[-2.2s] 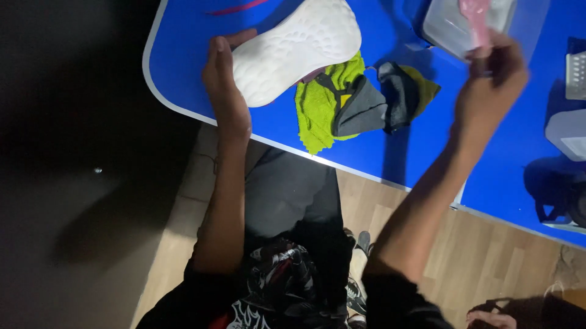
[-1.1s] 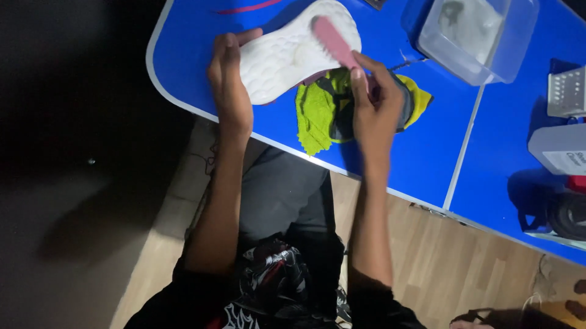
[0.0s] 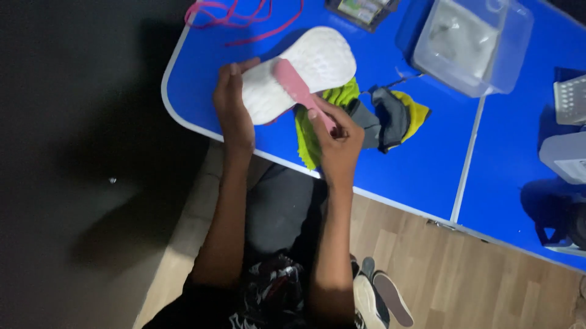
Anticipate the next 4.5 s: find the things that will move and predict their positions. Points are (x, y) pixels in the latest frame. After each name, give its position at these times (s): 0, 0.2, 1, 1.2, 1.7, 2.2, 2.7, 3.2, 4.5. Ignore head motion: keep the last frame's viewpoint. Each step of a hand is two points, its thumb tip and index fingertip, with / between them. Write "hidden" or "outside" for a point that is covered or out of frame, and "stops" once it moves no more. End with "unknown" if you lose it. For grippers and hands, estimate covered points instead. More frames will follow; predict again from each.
pink scrub brush: (304, 94) (305, 93) (320, 76) (298, 101) (307, 93) (331, 83) (318, 87) (316, 86) (311, 84)
left hand: (236, 68)/(257, 60) (231, 66)/(255, 59) (230, 64)/(253, 58) (229, 66)/(251, 59) (230, 67)/(255, 62) (213, 71)/(251, 61) (214, 71)/(253, 61) (221, 71)/(255, 62) (215, 73)/(251, 61)
right hand: (311, 109)/(315, 96) (310, 109)/(313, 98) (348, 100)/(339, 90) (334, 103)/(327, 91) (338, 103)/(327, 95) (351, 101)/(346, 90) (345, 101)/(335, 103) (343, 105)/(329, 104) (327, 118)/(316, 132)

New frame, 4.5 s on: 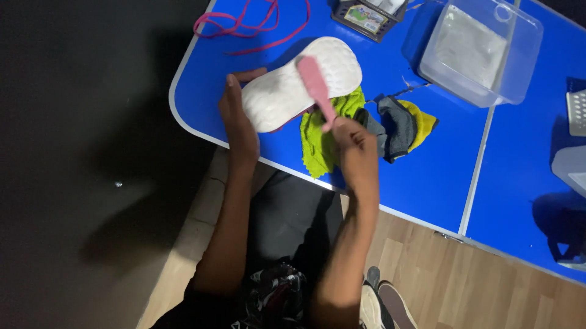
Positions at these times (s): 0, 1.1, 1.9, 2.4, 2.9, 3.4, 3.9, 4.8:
pink scrub brush: (319, 92) (305, 119) (312, 111) (314, 102) (292, 110) (289, 123) (309, 103) (324, 99)
left hand: (223, 81)/(259, 69) (222, 79)/(255, 67) (235, 80)/(258, 71) (229, 82)/(257, 71) (207, 101)/(264, 78) (213, 92)/(261, 74) (222, 87)/(261, 73) (231, 86)/(261, 72)
right hand: (334, 127)/(323, 140) (335, 134)/(326, 134) (332, 130)/(322, 133) (332, 128)/(324, 144) (312, 126)/(304, 143) (316, 135)/(307, 153) (333, 126)/(320, 139) (340, 128)/(337, 138)

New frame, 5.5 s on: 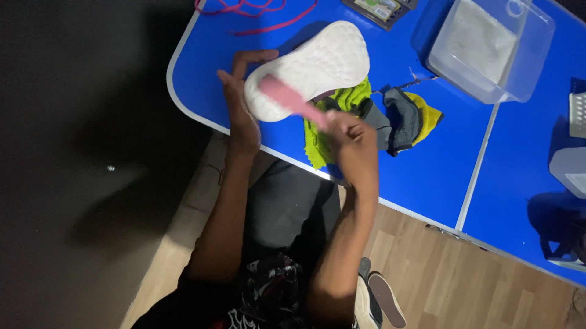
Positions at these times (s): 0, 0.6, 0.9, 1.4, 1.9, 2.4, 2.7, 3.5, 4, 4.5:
pink scrub brush: (299, 104) (302, 117) (291, 125) (343, 57) (348, 47) (339, 46) (341, 46) (352, 25) (342, 28) (351, 23)
left hand: (226, 76)/(269, 56) (225, 75)/(268, 59) (218, 73)/(267, 60) (237, 63)/(262, 55) (242, 64)/(262, 55) (249, 66)/(267, 63) (262, 59)/(269, 58) (270, 61)/(270, 55) stops
right hand: (325, 118)/(318, 135) (332, 113)/(327, 122) (315, 134)/(292, 105) (342, 79)/(349, 50) (345, 56)/(349, 35) (343, 41)/(343, 27) (346, 39)/(348, 26) (344, 31)/(343, 17) (343, 33)/(339, 19) (347, 32)/(344, 19)

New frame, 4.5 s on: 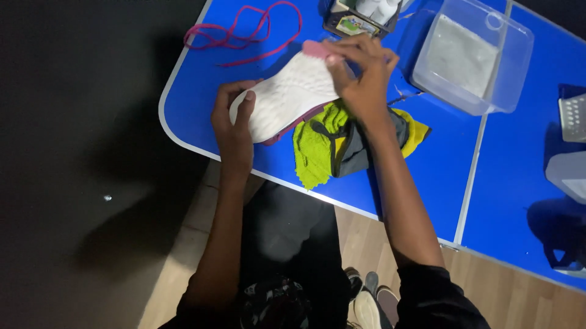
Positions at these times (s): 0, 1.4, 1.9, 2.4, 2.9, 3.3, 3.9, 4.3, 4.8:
pink scrub brush: (329, 51) (350, 58) (338, 80) (358, 69) (347, 87) (357, 72) (343, 85) (349, 73) (352, 72)
right hand: (325, 60)/(322, 47) (344, 62)/(343, 64) (337, 74)/(343, 80) (344, 74)/(348, 67) (338, 88)/(337, 76) (341, 73)/(342, 65) (334, 82)/(337, 79) (340, 63)/(347, 77) (347, 65)/(355, 75)

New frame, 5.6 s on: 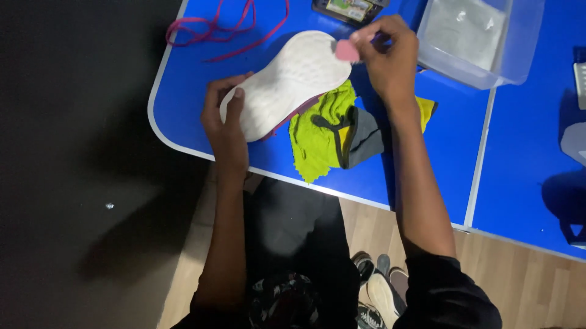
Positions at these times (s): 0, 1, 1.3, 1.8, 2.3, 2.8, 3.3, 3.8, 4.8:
white-soled purple sneaker: (285, 85) (281, 84) (279, 84) (280, 84) (279, 88) (285, 86) (275, 88) (264, 94) (269, 89)
pink scrub brush: (360, 45) (335, 48) (324, 42) (336, 43) (321, 61) (339, 47) (316, 64) (287, 72) (307, 58)
right hand: (352, 42)/(352, 41) (325, 46)/(331, 46) (317, 58)/(316, 32) (333, 43)/(326, 33) (314, 65)/(311, 43) (334, 43)/(328, 37) (313, 78)/(317, 64) (305, 82)/(294, 51) (301, 46)/(310, 58)

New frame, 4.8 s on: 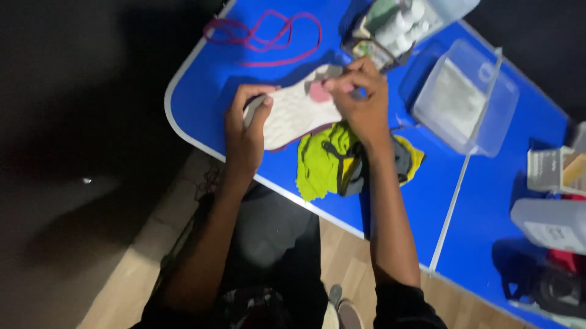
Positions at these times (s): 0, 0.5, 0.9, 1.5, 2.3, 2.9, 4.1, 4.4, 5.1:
white-soled purple sneaker: (299, 107) (302, 106) (313, 109) (316, 101) (309, 95) (303, 93) (298, 96) stops
pink scrub brush: (335, 89) (337, 89) (307, 130) (372, 122) (305, 122) (281, 136) (285, 137) (301, 135) (312, 114)
left hand: (268, 101)/(273, 95) (268, 99)/(274, 94) (267, 96)/(269, 91) (274, 110)/(277, 101) (240, 88)/(264, 79) (226, 91)/(263, 79) (212, 109)/(264, 83) (211, 106)/(265, 83) (215, 105)/(266, 82)
right hand: (334, 77)/(337, 89) (348, 122)/(343, 92) (313, 128)/(307, 136) (368, 143)/(369, 134) (325, 129)/(316, 154) (313, 135)/(301, 149) (315, 150)/(312, 162) (321, 149)/(311, 162) (334, 136)/(321, 149)

